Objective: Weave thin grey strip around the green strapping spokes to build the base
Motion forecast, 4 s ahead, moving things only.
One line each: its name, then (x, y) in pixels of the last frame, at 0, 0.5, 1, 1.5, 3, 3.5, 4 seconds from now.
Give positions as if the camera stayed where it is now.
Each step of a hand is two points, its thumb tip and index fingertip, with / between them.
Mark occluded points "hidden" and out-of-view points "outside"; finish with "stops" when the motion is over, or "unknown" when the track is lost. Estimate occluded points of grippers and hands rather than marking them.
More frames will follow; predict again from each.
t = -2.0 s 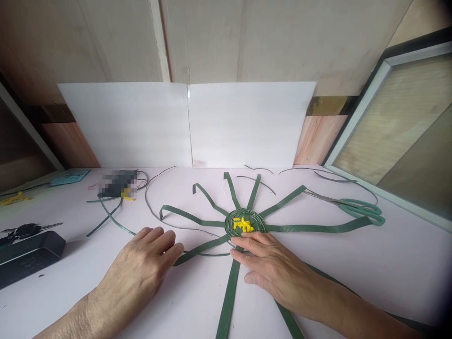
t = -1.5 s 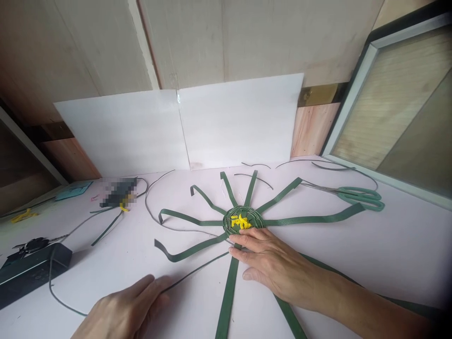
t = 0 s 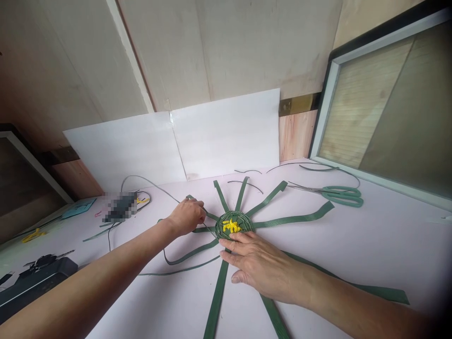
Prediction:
green strapping woven base with yellow center: (233, 227) (234, 227) (234, 227) (233, 226) (227, 223) (222, 224) (220, 225)
thin grey-green weaving strip: (145, 274) (141, 268) (147, 258) (152, 246) (155, 234) (138, 249) (135, 244)
thin grey-green weaving strip: (157, 186) (168, 205) (168, 205) (168, 205) (156, 222) (141, 246) (138, 243)
left hand: (200, 216)/(202, 221) (179, 280)/(188, 267) (206, 257)/(211, 251) (206, 247)/(208, 251) (209, 233)/(212, 241) (206, 238)/(213, 242) (208, 237)/(212, 241)
right hand: (228, 279)/(221, 255) (230, 281)/(223, 259) (229, 278)/(222, 256) (230, 279)/(222, 256) (262, 205)/(253, 197) unknown

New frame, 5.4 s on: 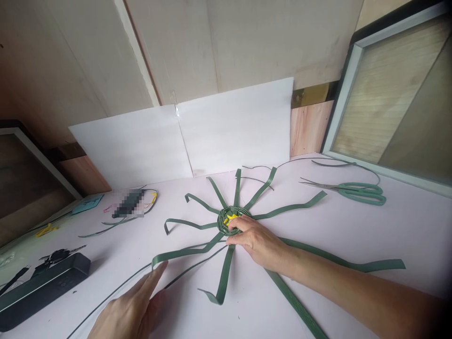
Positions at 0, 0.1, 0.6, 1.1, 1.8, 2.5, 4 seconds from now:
thin grey-green weaving strip: (169, 282) (169, 278) (119, 298) (119, 298) (124, 266) (129, 246) (144, 266)
thin grey-green weaving strip: (134, 275) (137, 275) (123, 265) (129, 253) (124, 250) (125, 227) (122, 253)
left hand: (155, 292)/(167, 264) (162, 282)/(170, 263) (196, 243)/(193, 227) (208, 236)/(203, 245) (207, 229)/(206, 235) (209, 226)/(216, 230) (211, 239)/(215, 241)
right hand: (240, 237)/(226, 247) (239, 237)/(226, 248) (240, 238)/(226, 248) (241, 237)/(225, 247) (242, 238)/(228, 249) (240, 238)/(225, 241) (239, 241)/(217, 245)

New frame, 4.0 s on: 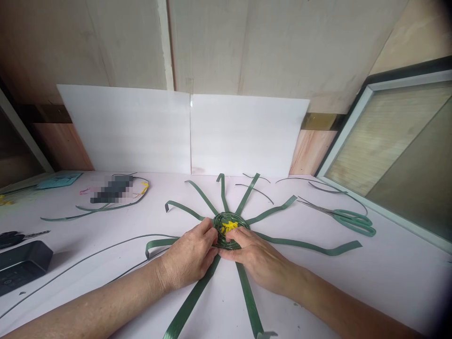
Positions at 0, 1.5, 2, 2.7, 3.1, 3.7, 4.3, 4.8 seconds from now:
thin grey-green weaving strip: (131, 269) (111, 277) (103, 278) outside stops
thin grey-green weaving strip: (106, 249) (99, 279) (102, 269) (134, 276) (88, 300) (104, 296) (106, 284) (132, 210)
right hand: (240, 252)/(216, 253) (247, 255)/(213, 250) (245, 256)/(216, 254) (252, 259)/(221, 255) stops

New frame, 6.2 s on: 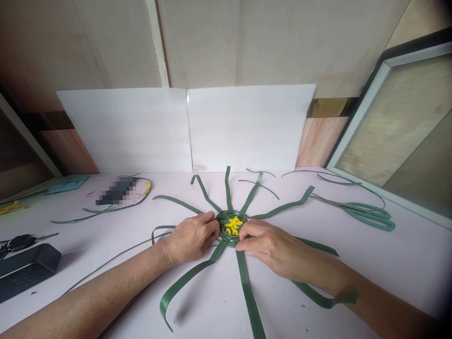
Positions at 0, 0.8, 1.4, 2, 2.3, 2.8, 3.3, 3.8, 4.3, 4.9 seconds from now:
thin grey-green weaving strip: hidden hidden (134, 317) (180, 332) (103, 303) (105, 282) (103, 273) (101, 263) (165, 295) (82, 294)
thin grey-green weaving strip: (124, 252) (112, 260) (115, 257) (117, 256) (113, 259) (111, 261) (110, 257) (101, 261) (93, 258) (82, 270)
left hand: (210, 236)/(214, 239) (211, 238)/(212, 240) (209, 239)/(211, 240) (211, 235)/(212, 239) (210, 235)/(212, 236) (218, 240)/(215, 241) (216, 236)/(212, 241) (213, 241)/(214, 240) unknown
right hand: (249, 247)/(245, 265) (248, 255)/(223, 248) (230, 255)/(224, 263) (228, 234)/(233, 244) (217, 233)/(219, 237) (217, 236)/(223, 239) (220, 241)/(222, 243) (220, 240)/(222, 241) (220, 239)/(226, 246) (219, 239)/(223, 244)

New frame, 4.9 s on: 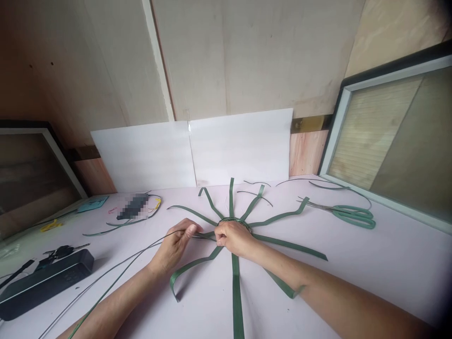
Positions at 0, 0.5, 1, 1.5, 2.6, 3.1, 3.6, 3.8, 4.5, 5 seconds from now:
green strapping woven base with yellow center: (233, 233) (235, 232) (244, 235) (247, 233) stops
thin grey-green weaving strip: (124, 272) (127, 281) (163, 278) (118, 302) (154, 285) (134, 307) (228, 259) (139, 299) (153, 274) (154, 284)
thin grey-green weaving strip: (117, 265) (121, 260) (106, 281) (102, 286) (141, 266) (94, 281) (139, 266) (129, 281) (153, 267) (144, 258)
right hand: (219, 242)/(222, 245) (222, 241)/(229, 243) (234, 249)/(242, 253) (236, 250)/(244, 256) (238, 250)/(239, 255) (237, 251)/(243, 261) (235, 251)/(241, 261) (236, 248)/(238, 255) (237, 250)/(234, 252) (237, 244)/(228, 243)

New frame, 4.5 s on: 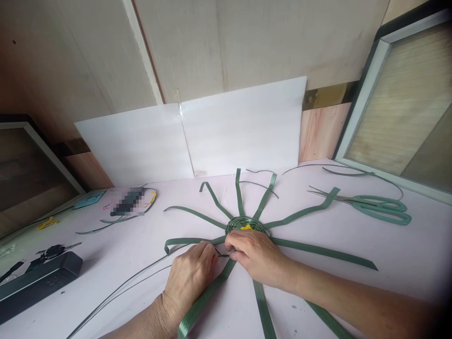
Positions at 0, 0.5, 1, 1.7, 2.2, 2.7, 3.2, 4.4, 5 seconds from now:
green strapping woven base with yellow center: (247, 233) (247, 233) (249, 240) (249, 241) (249, 241) (248, 238) (247, 242) (246, 240) (245, 237)
thin grey-green weaving strip: (134, 284) (136, 297) (135, 301) (144, 294) (148, 291) (224, 249) hidden hidden hidden
thin grey-green weaving strip: (134, 277) (125, 266) (121, 267) (207, 191) (188, 193) (191, 187) (190, 186) (174, 157) (196, 183)
left hand: (209, 252)/(209, 262) (210, 253)/(214, 261) (212, 256)/(216, 264) (212, 252)/(215, 260) (212, 253)/(219, 255) (211, 252)/(217, 258) (204, 248)/(209, 252) (224, 231)/(223, 228) (222, 233)/(222, 232)
right hand: (235, 252)/(231, 255) (235, 244)/(225, 244) (229, 231)/(222, 240) (220, 230)/(220, 236) (224, 231)/(225, 233) (228, 222)/(230, 222) (230, 220)/(230, 222) (225, 218)/(226, 223) (229, 223)/(228, 225)

